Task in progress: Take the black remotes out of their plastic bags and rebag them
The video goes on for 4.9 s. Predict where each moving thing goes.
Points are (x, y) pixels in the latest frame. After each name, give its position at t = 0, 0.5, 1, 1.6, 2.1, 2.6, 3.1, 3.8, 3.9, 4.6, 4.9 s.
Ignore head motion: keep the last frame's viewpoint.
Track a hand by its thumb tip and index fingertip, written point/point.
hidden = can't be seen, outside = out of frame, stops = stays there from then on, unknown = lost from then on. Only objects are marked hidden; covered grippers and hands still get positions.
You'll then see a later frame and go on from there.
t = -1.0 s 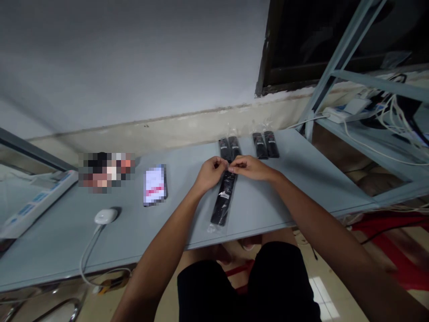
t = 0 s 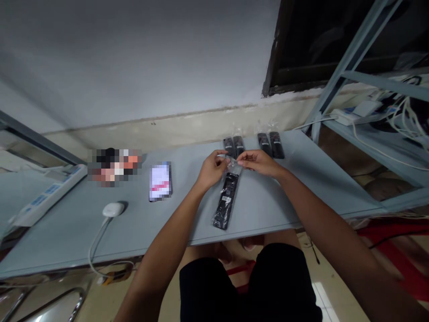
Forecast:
black remote control: (226, 201) (225, 208) (225, 205) (227, 204) (226, 200) (232, 188) (239, 188) (242, 187) (243, 186) (252, 151) (248, 148)
clear plastic bag: (227, 195) (227, 202) (227, 200) (228, 198) (227, 193) (232, 182) (238, 185) (242, 185) (242, 184) (252, 149) (248, 146)
left hand: (231, 161)/(228, 155) (236, 165)/(234, 158) (236, 165)/(233, 157) (237, 167)/(233, 156) (230, 158)/(225, 152) (232, 164)/(228, 166) (231, 162)/(227, 160) (237, 171)/(232, 164) (237, 169)/(232, 163) (231, 165)/(232, 166) (224, 164)/(226, 163)
right hand: (237, 164)/(237, 163) (235, 163)/(234, 165) (237, 169)/(235, 164) (237, 161)/(238, 164) (235, 173)/(234, 176) (236, 163)/(235, 168) (237, 165)/(232, 162) (236, 172)/(238, 167) (238, 172)/(239, 165) (250, 141)/(248, 138) (247, 144)/(244, 142)

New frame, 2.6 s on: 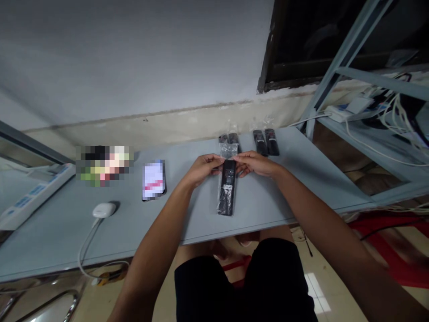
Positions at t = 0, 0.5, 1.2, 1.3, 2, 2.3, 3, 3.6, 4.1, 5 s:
black remote control: (227, 187) (233, 188) (236, 186) (236, 184) (246, 148) (240, 145) (243, 139) stops
clear plastic bag: (227, 181) (233, 184) (236, 183) (236, 182) (246, 146) (241, 143) (243, 138) stops
black remote control: (235, 143) (235, 143) (235, 143) (235, 143) (235, 143) (235, 143) (235, 143) (235, 143) (230, 146) (205, 139)
clear plastic bag: (234, 140) (234, 140) (234, 140) (234, 140) (234, 140) (234, 140) (234, 140) (234, 140) (230, 143) (206, 140)
left hand: (227, 162)/(223, 164) (227, 160)/(223, 159) (233, 169)/(227, 162) (233, 167)/(228, 161) (226, 163)/(227, 164) (220, 162)/(222, 162) (144, 157)/(126, 148) (160, 157)/(149, 147) (226, 152)/(227, 153) (194, 137)/(188, 131)
right hand: (231, 161)/(231, 166) (233, 163)/(227, 160) (231, 171)/(233, 165) (234, 170)/(234, 163) (246, 138)/(244, 136) (242, 141)/(240, 140) (241, 148)/(237, 147) (233, 165)/(232, 151) (234, 153)/(230, 153) (235, 143)/(235, 146)

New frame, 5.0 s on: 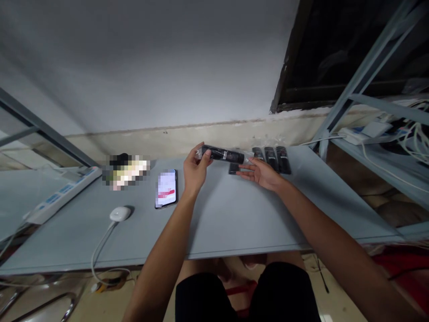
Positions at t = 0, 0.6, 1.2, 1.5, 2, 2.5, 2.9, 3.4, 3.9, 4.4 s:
black remote control: (223, 155) (233, 165) (234, 167) (239, 171) (241, 173) (247, 169) (258, 161) (253, 152) (240, 167) (240, 169)
clear plastic bag: (223, 155) (230, 164) (230, 166) (230, 169) (231, 173) (226, 176) (228, 181) (234, 189) stops
left hand: (211, 151)/(205, 145) (210, 150)/(210, 150) (206, 150)/(201, 149) (206, 150)/(202, 150) (227, 171)/(221, 153) (228, 182)/(232, 170) (233, 187)/(235, 174) (245, 200)/(247, 180) (235, 174)/(242, 165) (230, 175)/(242, 166)
right hand: (247, 158)/(247, 160) (248, 166)/(245, 167) (250, 168)/(248, 170) (251, 171)/(245, 168) (251, 175)/(245, 168) (256, 166)/(257, 165) (256, 155)/(256, 153) (247, 166)/(248, 159) (243, 169)/(245, 165) (243, 172)/(242, 167)

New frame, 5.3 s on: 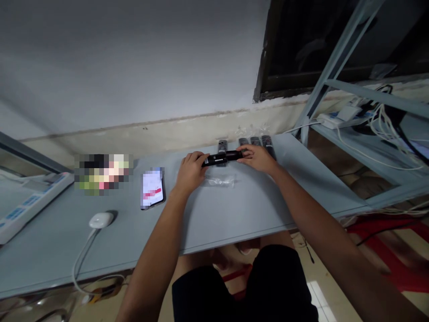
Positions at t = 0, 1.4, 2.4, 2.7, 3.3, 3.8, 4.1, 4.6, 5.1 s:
black remote control: (222, 158) (223, 158) (226, 162) (228, 166) (243, 147) (240, 152) (239, 149) (229, 156) (231, 165)
clear plastic bag: (214, 182) (214, 182) (214, 182) (214, 182) (219, 180) (216, 176) (216, 173) (216, 172) (224, 202)
left hand: (205, 166)/(210, 155) (205, 167)/(210, 156) (219, 170)/(226, 159) (225, 173)/(229, 160) (229, 190)/(231, 167) (224, 179)/(223, 164) (225, 176)/(223, 164) (226, 172)/(224, 159) (224, 167)/(224, 166)
right hand: (238, 161)/(236, 152) (238, 162)/(234, 149) (231, 159)/(233, 161) (232, 166)/(240, 165) (236, 156)/(239, 150) (234, 157)/(252, 128) (235, 151)/(251, 128) (223, 162)/(244, 135) (231, 164)/(232, 139)

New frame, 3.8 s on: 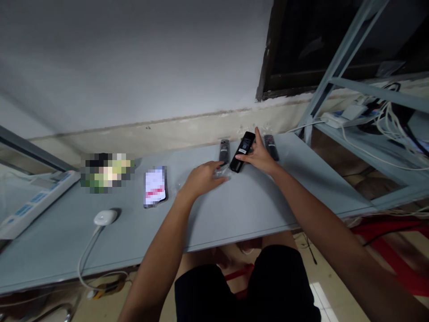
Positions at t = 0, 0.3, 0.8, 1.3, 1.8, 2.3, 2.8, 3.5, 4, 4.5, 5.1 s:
black remote control: (243, 151) (241, 149) (231, 155) (233, 164) (229, 185) (225, 198) (224, 201) (227, 190) (229, 186) (239, 173) (243, 172)
clear plastic bag: (218, 175) (219, 173) (218, 172) (226, 201) (227, 200) (225, 195) (223, 195) (226, 183) (229, 183) (238, 171) (243, 170)
left hand: (226, 178)/(225, 164) (227, 176)/(225, 163) (228, 172)/(226, 159) (226, 166)/(226, 166) (226, 163)/(224, 168) (219, 162)/(219, 165) (219, 161)/(216, 158) (224, 163)/(222, 165) (225, 163)/(224, 164) (231, 170)/(229, 164) (227, 174)/(229, 168)
right hand: (237, 156)/(254, 127) (237, 151)/(254, 127) (225, 162)/(246, 135) (233, 164)/(235, 138) (230, 162)/(230, 162) (228, 167)/(224, 164) (226, 170)/(227, 171) (228, 169)/(224, 166) (229, 163)/(233, 166) (234, 160)/(235, 157) (235, 166)/(237, 163)

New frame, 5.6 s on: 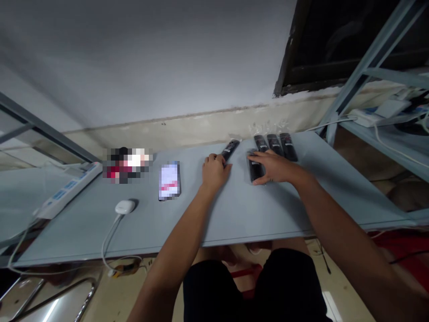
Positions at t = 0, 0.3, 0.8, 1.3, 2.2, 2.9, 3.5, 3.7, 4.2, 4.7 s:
black remote control: (255, 167) (252, 156) (252, 147) stops
clear plastic bag: (255, 165) (251, 154) (251, 145) stops
black remote control: (229, 150) (226, 153) (214, 148) (224, 149) (234, 160) (241, 170) (244, 169) (245, 168) (245, 161) (278, 141)
clear plastic bag: (231, 148) (227, 152) (216, 149) (226, 151) (226, 156) (233, 171) (231, 171) (230, 171) (228, 166) (230, 164)
left hand: (229, 166)/(224, 163) (221, 164)/(217, 157) (211, 143)/(204, 137) (201, 138)/(203, 132) (193, 138)/(198, 134) (243, 178)/(246, 160) (235, 178)/(242, 164) (234, 177)/(240, 164) (226, 172)/(232, 161) (217, 168)/(226, 159)
right hand: (254, 184)/(246, 157) (250, 173)/(246, 154) (247, 156)/(245, 152) (245, 153)/(241, 155) (248, 165)/(246, 164) (249, 169)/(243, 170) (251, 168)/(252, 168) (252, 166)/(257, 166) (259, 158)/(263, 154) (288, 126)/(290, 124)

